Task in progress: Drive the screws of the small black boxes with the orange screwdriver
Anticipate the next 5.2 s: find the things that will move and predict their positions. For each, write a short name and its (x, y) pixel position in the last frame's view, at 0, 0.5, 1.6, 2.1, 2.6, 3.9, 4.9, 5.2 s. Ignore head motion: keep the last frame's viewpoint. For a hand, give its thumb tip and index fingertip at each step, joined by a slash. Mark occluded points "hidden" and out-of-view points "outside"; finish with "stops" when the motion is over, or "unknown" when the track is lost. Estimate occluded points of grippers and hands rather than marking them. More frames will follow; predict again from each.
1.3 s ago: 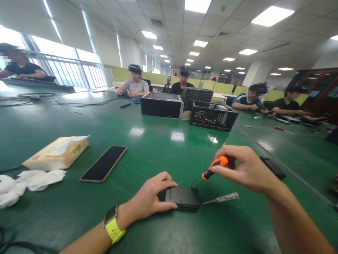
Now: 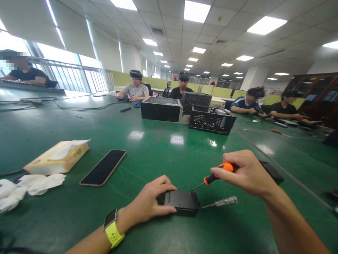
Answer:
orange and black screwdriver: (212, 178) (202, 185) (200, 190) (201, 188) (199, 190) (201, 190) (202, 189) (201, 187)
right hand: (210, 170)/(232, 178) (200, 175)/(224, 183) (211, 194)/(206, 189) (210, 190)/(211, 187) (200, 188)/(216, 189) (201, 186)/(221, 190) (204, 183)/(220, 186) (212, 186)/(207, 182)

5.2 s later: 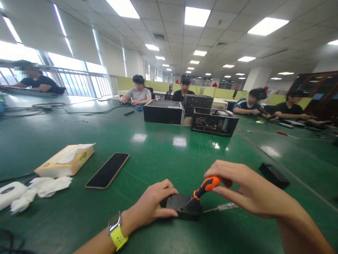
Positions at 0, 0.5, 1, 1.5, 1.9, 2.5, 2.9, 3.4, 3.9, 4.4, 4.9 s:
orange and black screwdriver: (202, 190) (199, 194) (201, 190) (198, 192) (201, 191) (205, 184) stops
clear-handled tester screwdriver: (221, 207) (221, 207) (221, 207) (221, 207) (221, 207) (221, 207) (220, 207) (218, 206) (209, 210) (220, 188) (219, 190)
small black box: (183, 207) (182, 207) (182, 206) (181, 207) (181, 207) (181, 207) (181, 206) (181, 206) (182, 206) (181, 206) (199, 188)
left hand: (180, 218)/(179, 198) (180, 219)/(179, 198) (179, 218)/(179, 197) (179, 219)/(179, 198) (180, 219)/(179, 198) (181, 218)/(179, 198) (181, 217)/(179, 197) (180, 214)/(179, 197) (180, 216)/(179, 198) (179, 215)/(180, 196) (173, 202)/(175, 178)
right hand: (213, 190)/(208, 186) (199, 186)/(221, 192) (211, 187)/(207, 184) (202, 187)/(215, 190) (216, 188)/(210, 183) (218, 191)/(214, 179) (228, 213)/(231, 213) (221, 211)/(227, 210) (209, 219)/(216, 217) (219, 200)/(219, 200) (208, 194)/(206, 181)

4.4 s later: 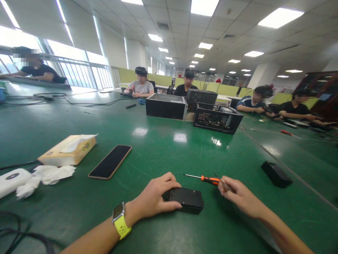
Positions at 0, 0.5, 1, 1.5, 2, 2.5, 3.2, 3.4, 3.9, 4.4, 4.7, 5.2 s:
orange and black screwdriver: (207, 179) (207, 179) (207, 179) (207, 179) (207, 179) (207, 179) (207, 179) (208, 177) (225, 183) (230, 181) (229, 183) (225, 179)
clear-handled tester screwdriver: (224, 184) (225, 185) (263, 166) (291, 176) (219, 192) (229, 171) (219, 168) stops
small black box: (185, 200) (205, 182) (255, 160) stops
small black box: (277, 174) (277, 174) (277, 174) (279, 171) (202, 194) (190, 203) stops
left hand: (181, 208)/(182, 190) (176, 195)/(178, 172) (176, 192)/(179, 178) (176, 193)/(179, 181) (181, 205)/(182, 175) (182, 212)/(184, 194) (183, 209)/(184, 193) (185, 213)/(184, 193) stops
right hand: (221, 195)/(221, 196) (211, 189)/(208, 177) (254, 160)/(266, 160) (275, 171)/(289, 175) (206, 201)/(203, 188) (224, 172)/(220, 170) (212, 179)/(211, 173) (210, 181)/(210, 179) (228, 178)/(229, 180) (233, 177)/(234, 179) (231, 178)/(233, 181) (226, 179)/(229, 176)

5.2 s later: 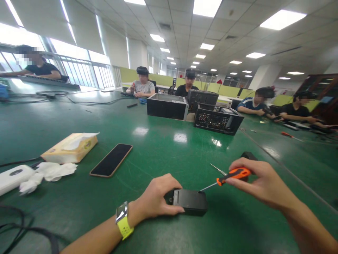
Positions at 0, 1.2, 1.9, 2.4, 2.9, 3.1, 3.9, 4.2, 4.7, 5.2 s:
orange and black screwdriver: (226, 179) (226, 174) (227, 177) (227, 177) (227, 176) (227, 176) (226, 177) (225, 183) (216, 187) (217, 185)
right hand: (226, 180)/(230, 176) (228, 174)/(220, 167) (228, 174)/(223, 169) (230, 177)/(224, 169) (228, 176)/(222, 166) (228, 174)/(222, 165) (225, 178)/(231, 179) (229, 182)/(227, 180) (221, 186)/(219, 183) (223, 184)/(220, 181)

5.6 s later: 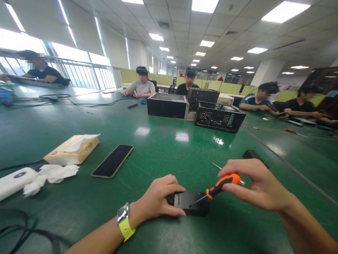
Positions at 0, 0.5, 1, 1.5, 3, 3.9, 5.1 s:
orange and black screwdriver: (215, 190) (212, 194) (213, 193) (215, 192) (219, 176) (220, 179) (221, 180)
right hand: (225, 186)/(221, 182) (225, 195)/(218, 184) (226, 196)/(217, 185) (229, 196)/(221, 186) (228, 172)/(222, 166) (229, 178)/(226, 173) (228, 179)/(232, 178)

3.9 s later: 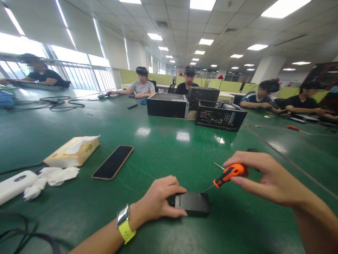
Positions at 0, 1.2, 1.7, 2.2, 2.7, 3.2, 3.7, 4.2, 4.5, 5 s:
orange and black screwdriver: (222, 179) (223, 180) (224, 181) (228, 183) (228, 185) (228, 184) (225, 181) (231, 162) (237, 164) (235, 168)
right hand: (231, 178)/(228, 174) (230, 179)/(234, 178) (233, 181)/(236, 179) (233, 181)/(247, 182) (233, 183)/(253, 185) (233, 182)/(249, 184) (231, 182)/(238, 178) (238, 160)/(240, 159) (244, 169)/(245, 166) (233, 175)/(236, 173)

